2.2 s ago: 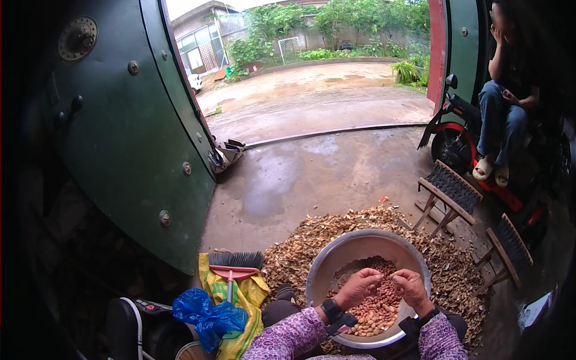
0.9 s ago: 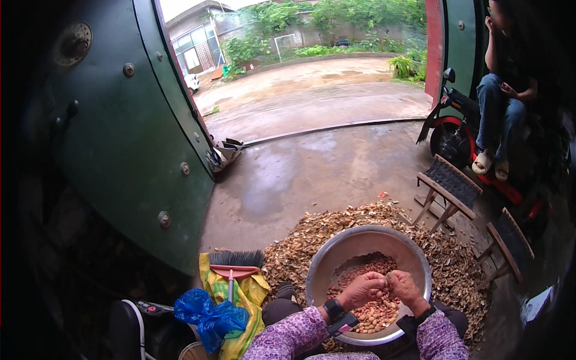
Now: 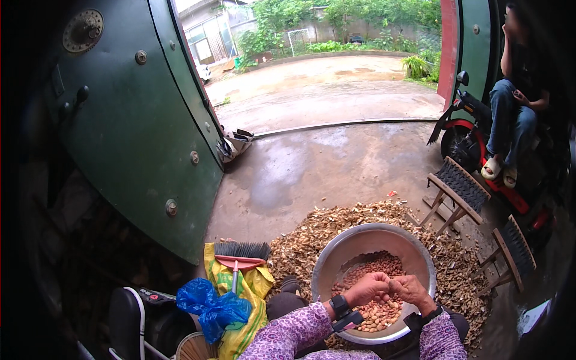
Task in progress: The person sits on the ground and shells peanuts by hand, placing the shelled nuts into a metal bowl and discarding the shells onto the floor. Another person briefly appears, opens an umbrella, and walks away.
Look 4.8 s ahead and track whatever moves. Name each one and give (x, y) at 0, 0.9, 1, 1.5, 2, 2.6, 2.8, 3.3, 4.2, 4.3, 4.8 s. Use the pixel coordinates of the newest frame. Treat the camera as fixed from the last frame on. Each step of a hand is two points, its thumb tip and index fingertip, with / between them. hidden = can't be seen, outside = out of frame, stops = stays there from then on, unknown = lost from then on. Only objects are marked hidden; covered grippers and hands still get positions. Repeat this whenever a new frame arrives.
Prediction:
left hand: (392, 285)/(389, 284) (389, 288)/(386, 288) (389, 289)/(386, 290) (388, 278)/(387, 276) (385, 280)/(385, 279) (384, 282)/(386, 281) (378, 274)/(380, 274) (352, 262)/(356, 261) (349, 274)/(352, 274) (348, 277)/(351, 277) (348, 281)/(352, 280)
right hand: (391, 282)/(390, 290) (389, 284)/(388, 292) (388, 286)/(387, 293) (400, 269)/(399, 281) (405, 268)/(398, 283) (397, 277)/(395, 282) (468, 250)/(451, 252) (444, 256)/(439, 258) (386, 299)/(385, 299) (390, 293)/(390, 294) (393, 280)/(396, 278)

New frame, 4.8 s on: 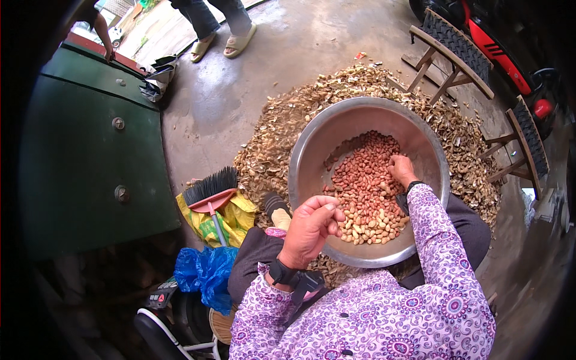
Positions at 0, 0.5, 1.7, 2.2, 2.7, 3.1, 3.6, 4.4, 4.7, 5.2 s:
peanut pod: hidden hidden (383, 179) (390, 176) (405, 183) (402, 185) (399, 188) (396, 185) stops
left hand: (331, 206)/(336, 203) (340, 201)/(345, 198) (379, 178)/(386, 192) (391, 181)/(392, 181) (404, 190)/(404, 187) (402, 190)/(402, 192) (402, 193)/(402, 195) (398, 191)/(401, 197) (395, 190)/(399, 194) (394, 192)/(397, 194)
right hand: (390, 165)/(392, 162) (453, 134)/(445, 138) (386, 187)/(386, 167) (394, 188)/(394, 169) (409, 174)/(409, 177) (403, 178)/(404, 178) (400, 180)/(399, 180) (399, 181)/(396, 183) (396, 180)/(393, 182) (396, 181)/(393, 186)

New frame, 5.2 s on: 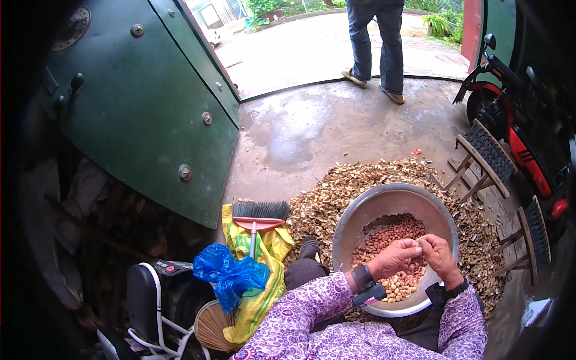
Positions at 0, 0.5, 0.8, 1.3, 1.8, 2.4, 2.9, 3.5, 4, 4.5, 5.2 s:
right hand: (422, 241)/(418, 246) (421, 241)/(417, 248) (423, 239)/(416, 247) (423, 240)/(415, 248) (423, 235)/(414, 248) (424, 241)/(398, 247) (429, 237)/(399, 247) (425, 238)/(402, 249) (417, 250)/(401, 236) (417, 249)/(403, 234) (407, 249)/(402, 241)

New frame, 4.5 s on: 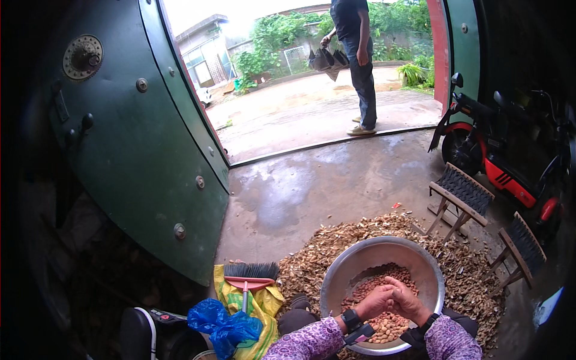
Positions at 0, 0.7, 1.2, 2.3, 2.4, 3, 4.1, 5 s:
peanut pod: hidden hidden (402, 280) (399, 291) (399, 291) (398, 291) (399, 291) (398, 284)
right hand: (399, 291)/(387, 281) (390, 292)/(385, 287) (412, 271)/(397, 276) (399, 289)/(408, 292) (399, 289)/(408, 293) (399, 288)/(399, 294) (402, 285)/(401, 296) (410, 281)/(404, 288)

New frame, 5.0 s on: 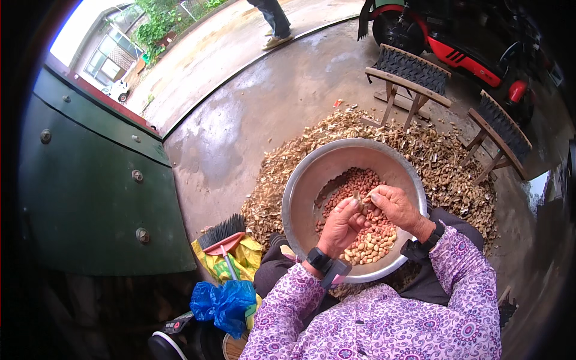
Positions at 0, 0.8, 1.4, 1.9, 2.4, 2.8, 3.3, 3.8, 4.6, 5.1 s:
peanut pod: (362, 201) (362, 202) (363, 209) (367, 212) (385, 202) (375, 201) (376, 205) (378, 207) (373, 209) (369, 210)
left hand: (355, 201)/(359, 200) (359, 203)/(360, 199) (368, 210)/(366, 211) (369, 218)/(367, 225) (370, 212)/(368, 223) (368, 203)/(373, 200) (375, 210)/(379, 205) (375, 210)/(378, 210) (370, 202)/(373, 207) (365, 203)/(367, 208)
right hand: (374, 194)/(371, 204) (368, 205)/(363, 200) (365, 209)/(365, 208) (369, 208)/(370, 217) (389, 181)/(390, 192) (382, 188)/(376, 210) (380, 194)/(373, 211) (379, 194)/(375, 216) (374, 219)/(370, 218) (371, 222)/(369, 217)

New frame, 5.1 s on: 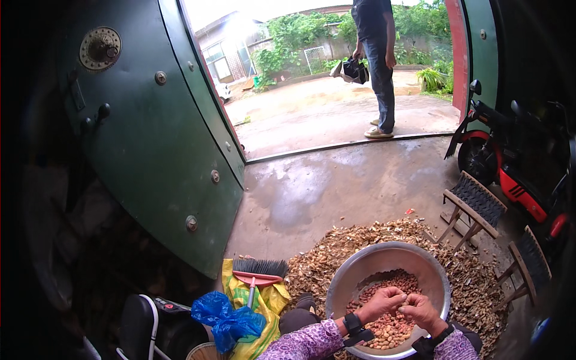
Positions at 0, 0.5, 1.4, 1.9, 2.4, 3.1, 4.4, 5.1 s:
peanut pod: (405, 301) (405, 299) (407, 302) (422, 300) hidden hidden hidden hidden
left hand: (404, 294)/(404, 299) (404, 295)/(404, 296) (405, 302)/(405, 299) (366, 294)/(368, 293) (333, 294)/(336, 295) (331, 298)/(338, 300) (348, 313)/(353, 315) (368, 313)/(368, 315)
right hand: (402, 310)/(402, 306) (407, 303)/(408, 303) (408, 296)/(406, 301) (426, 291)/(422, 295) (486, 276)/(468, 272) (433, 293)/(428, 298) (394, 325)/(391, 322) (370, 324)/(375, 320)

